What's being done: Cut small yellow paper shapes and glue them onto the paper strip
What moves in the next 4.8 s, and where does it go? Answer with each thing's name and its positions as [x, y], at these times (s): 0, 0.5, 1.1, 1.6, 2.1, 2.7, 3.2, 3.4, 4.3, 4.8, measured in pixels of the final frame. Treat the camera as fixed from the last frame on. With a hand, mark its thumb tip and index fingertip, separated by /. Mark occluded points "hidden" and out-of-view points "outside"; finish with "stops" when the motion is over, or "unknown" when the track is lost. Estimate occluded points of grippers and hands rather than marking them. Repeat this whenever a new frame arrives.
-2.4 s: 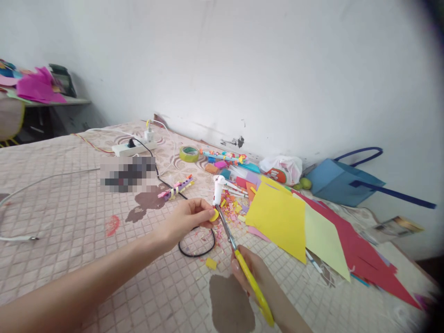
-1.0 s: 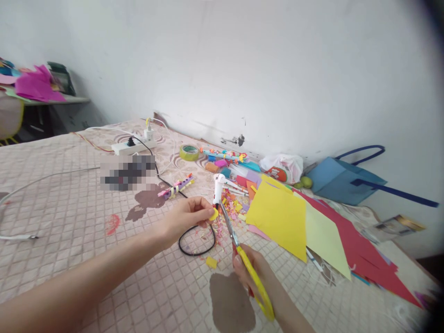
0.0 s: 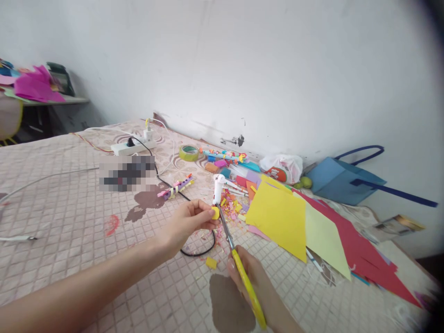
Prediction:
yellow-handled scissors: [234, 252] [235, 252] [235, 252] [242, 243] [251, 239] [247, 239] [266, 231] [266, 229] [263, 230] [254, 236]
small yellow paper cutout: [215, 213] [215, 213] [215, 213] [217, 220] [224, 237] [228, 250] [242, 239] [243, 239] [241, 239] [233, 246]
left hand: [218, 212]/[212, 216] [218, 212]/[212, 215] [218, 212]/[212, 215] [220, 218]/[214, 221] [229, 236]/[227, 236] [227, 244]/[229, 238] [210, 229]/[211, 234] [205, 221]/[204, 225] [210, 228]/[207, 233] [231, 252]/[226, 244]
right hand: [224, 260]/[233, 269] [224, 259]/[233, 269] [224, 259]/[234, 269] [236, 246]/[238, 261] [236, 247]/[241, 252] [235, 247]/[241, 245] [249, 238]/[255, 238] [249, 238]/[255, 238] [247, 238]/[253, 238] [238, 246]/[245, 245]

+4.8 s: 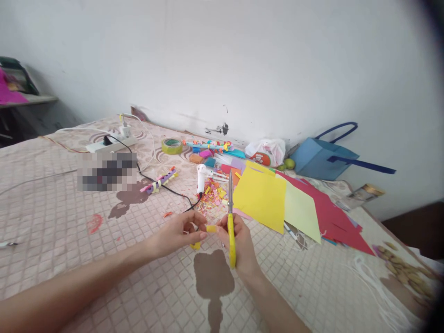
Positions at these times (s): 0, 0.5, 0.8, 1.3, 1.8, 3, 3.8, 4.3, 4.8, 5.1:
yellow-handled scissors: [230, 217] [219, 225] [222, 222] [220, 224] hidden [219, 237] stops
small yellow paper cutout: [212, 228] [203, 240] [205, 237] [205, 236] [197, 212] [195, 200] stops
left hand: [208, 234]/[206, 228] [208, 237]/[200, 241] [208, 235]/[202, 237] [210, 239]/[201, 241] [200, 212]/[195, 216] [195, 200]/[194, 205] stops
right hand: [216, 228]/[222, 226] [206, 236]/[215, 234] stops

